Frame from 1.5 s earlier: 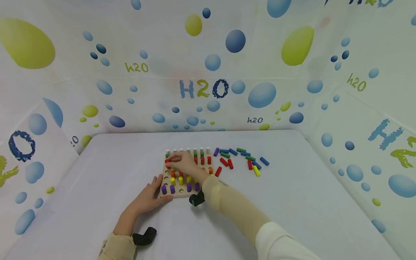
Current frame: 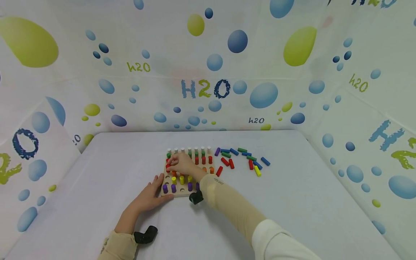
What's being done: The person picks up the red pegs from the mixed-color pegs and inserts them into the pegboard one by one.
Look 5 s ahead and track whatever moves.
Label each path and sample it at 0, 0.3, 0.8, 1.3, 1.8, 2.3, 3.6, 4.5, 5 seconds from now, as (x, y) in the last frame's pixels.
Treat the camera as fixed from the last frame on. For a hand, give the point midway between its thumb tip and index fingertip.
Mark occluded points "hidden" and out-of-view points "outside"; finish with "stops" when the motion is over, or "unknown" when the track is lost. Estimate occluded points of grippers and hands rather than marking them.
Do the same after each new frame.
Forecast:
right hand: (162, 167) (162, 166) (169, 161) (177, 157) (187, 157) (192, 157) (210, 161) (212, 169) (212, 175)

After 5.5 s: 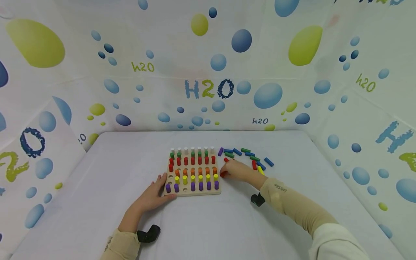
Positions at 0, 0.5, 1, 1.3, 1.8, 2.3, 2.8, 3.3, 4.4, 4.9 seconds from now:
red wooden peg: (223, 173) (223, 172) (224, 169) (226, 167) (224, 164) (219, 161) (211, 161) (200, 160) (183, 157) (179, 160)
right hand: (217, 177) (216, 175) (218, 170) (220, 166) (220, 162) (214, 159) (206, 159) (194, 159) (176, 155) (173, 159)

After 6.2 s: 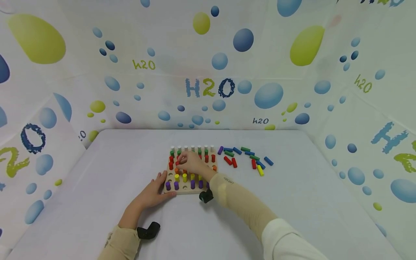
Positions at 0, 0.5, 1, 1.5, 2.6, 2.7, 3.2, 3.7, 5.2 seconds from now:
right hand: (172, 165) (173, 163) (177, 160) (183, 159) (203, 156) (205, 156) (214, 155) (221, 156) (227, 160)

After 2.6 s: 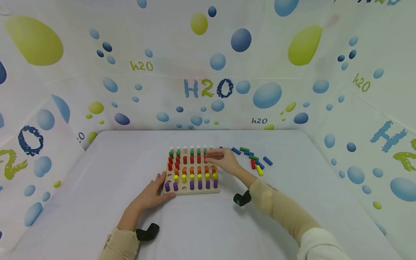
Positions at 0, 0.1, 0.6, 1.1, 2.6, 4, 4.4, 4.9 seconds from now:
right hand: (202, 157) (203, 157) (213, 155) (219, 156) (226, 161) (227, 159) (230, 156) (233, 154)

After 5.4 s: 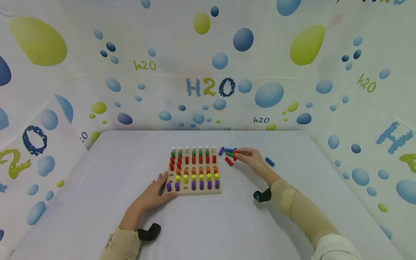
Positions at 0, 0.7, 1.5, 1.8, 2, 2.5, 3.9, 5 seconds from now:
red wooden peg: (235, 156) (227, 155) (211, 156) (205, 157) (201, 158) (192, 160) (185, 162) (185, 164)
right hand: (231, 153) (222, 151) (205, 154) (200, 155) (196, 155) (186, 157) (179, 160) (182, 160)

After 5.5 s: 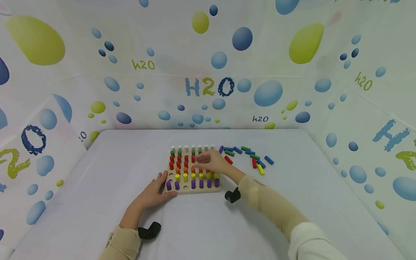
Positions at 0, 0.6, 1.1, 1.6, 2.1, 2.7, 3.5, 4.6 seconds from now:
right hand: (190, 161) (198, 160) (205, 158) (215, 156) (220, 155) (222, 156) (220, 160) (219, 158)

